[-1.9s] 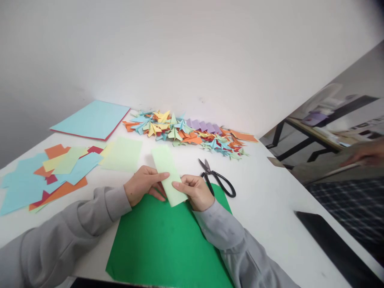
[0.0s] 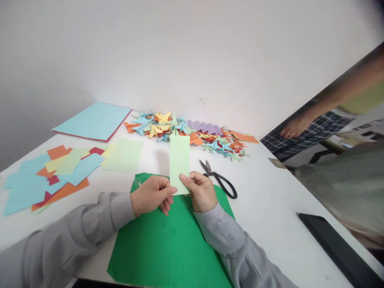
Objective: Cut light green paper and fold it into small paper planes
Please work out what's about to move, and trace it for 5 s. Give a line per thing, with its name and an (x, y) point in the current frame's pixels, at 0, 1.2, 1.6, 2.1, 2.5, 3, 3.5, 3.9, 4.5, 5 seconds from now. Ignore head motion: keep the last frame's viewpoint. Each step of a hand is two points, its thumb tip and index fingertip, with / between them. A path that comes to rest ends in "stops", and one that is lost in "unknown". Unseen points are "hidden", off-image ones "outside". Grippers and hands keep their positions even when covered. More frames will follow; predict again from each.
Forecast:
light green paper sheet: (179, 165) (173, 161) (172, 162) (170, 162) (170, 162) (172, 161) (173, 161) (172, 162) (182, 186) (185, 190)
left hand: (184, 190)/(171, 197) (180, 185)/(173, 190) (178, 185)/(169, 191) (177, 186)/(165, 190) (175, 186)/(164, 190) (176, 186)/(164, 191) (172, 175)/(162, 185) (168, 173)/(163, 182) (177, 191)/(167, 199) (182, 195)/(174, 207)
right hand: (181, 175)/(187, 185) (179, 175)/(177, 181) (175, 178)/(176, 183) (173, 185)/(176, 189) (173, 185)/(175, 189) (174, 184)/(177, 187) stops

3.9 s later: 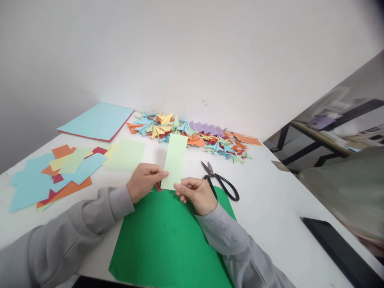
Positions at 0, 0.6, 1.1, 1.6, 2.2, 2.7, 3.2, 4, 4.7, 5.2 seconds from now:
light green paper sheet: (175, 162) (184, 187) (188, 191) (188, 207) (178, 191) (176, 174) (173, 178) (171, 170) (174, 178) (175, 173)
left hand: (170, 173)/(165, 182) (180, 191)/(169, 199) (184, 196)/(176, 207) (185, 206)/(173, 216) (174, 190)/(165, 197) (162, 171)/(167, 172) (171, 185)/(173, 183) (155, 165)/(156, 165) (169, 182)/(173, 182) (159, 170)/(163, 171)
right hand: (173, 186)/(176, 188) (174, 186)/(176, 185) (176, 184)/(179, 186) (190, 171)/(193, 177) (189, 174)/(189, 171) (187, 176)/(192, 159) (176, 184)/(173, 182) (190, 175)/(185, 177) (178, 183)/(174, 182) (191, 176)/(189, 178)

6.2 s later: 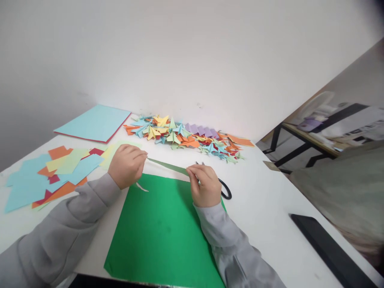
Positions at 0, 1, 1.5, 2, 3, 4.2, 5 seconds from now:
light green paper sheet: (169, 166) (170, 176) (168, 166) (168, 183) (170, 178) (168, 186) (170, 188)
left hand: (143, 160)/(148, 158) (159, 175)/(164, 176) (158, 163)/(162, 165) (165, 172)/(163, 173) (168, 192)/(168, 182) (174, 191)/(168, 180) (167, 178)/(167, 165)
right hand: (190, 171)/(186, 170) (179, 179)/(175, 176) (180, 174)/(177, 170) (177, 174)/(177, 185) (180, 171)/(182, 181) (176, 179)/(175, 176) (181, 170)/(182, 167)

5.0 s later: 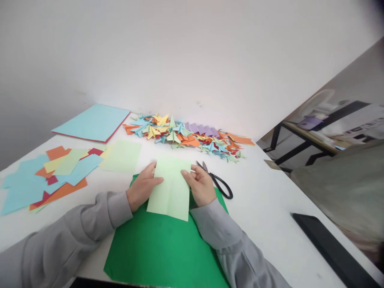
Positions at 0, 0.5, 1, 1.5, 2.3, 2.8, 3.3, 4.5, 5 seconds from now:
left hand: (167, 178)/(167, 165) (162, 173)/(165, 177) (163, 170)/(167, 164) (164, 170)/(167, 165) (164, 170)/(168, 164) (164, 170)/(168, 164) (165, 170)/(166, 163) (169, 171)/(171, 163) (168, 171)/(170, 163)
right hand: (182, 170)/(182, 166) (176, 171)/(175, 168) (178, 173)/(174, 164) (179, 173)/(171, 165) (179, 176)/(170, 171) stops

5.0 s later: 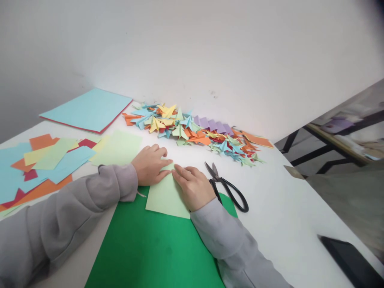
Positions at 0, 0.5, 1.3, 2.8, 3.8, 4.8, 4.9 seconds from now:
left hand: (170, 172)/(173, 162) (170, 172)/(173, 163) (164, 166)/(174, 158) (167, 171)/(166, 177) (168, 173)/(169, 176) (169, 172)/(170, 173) (169, 171)/(170, 173)

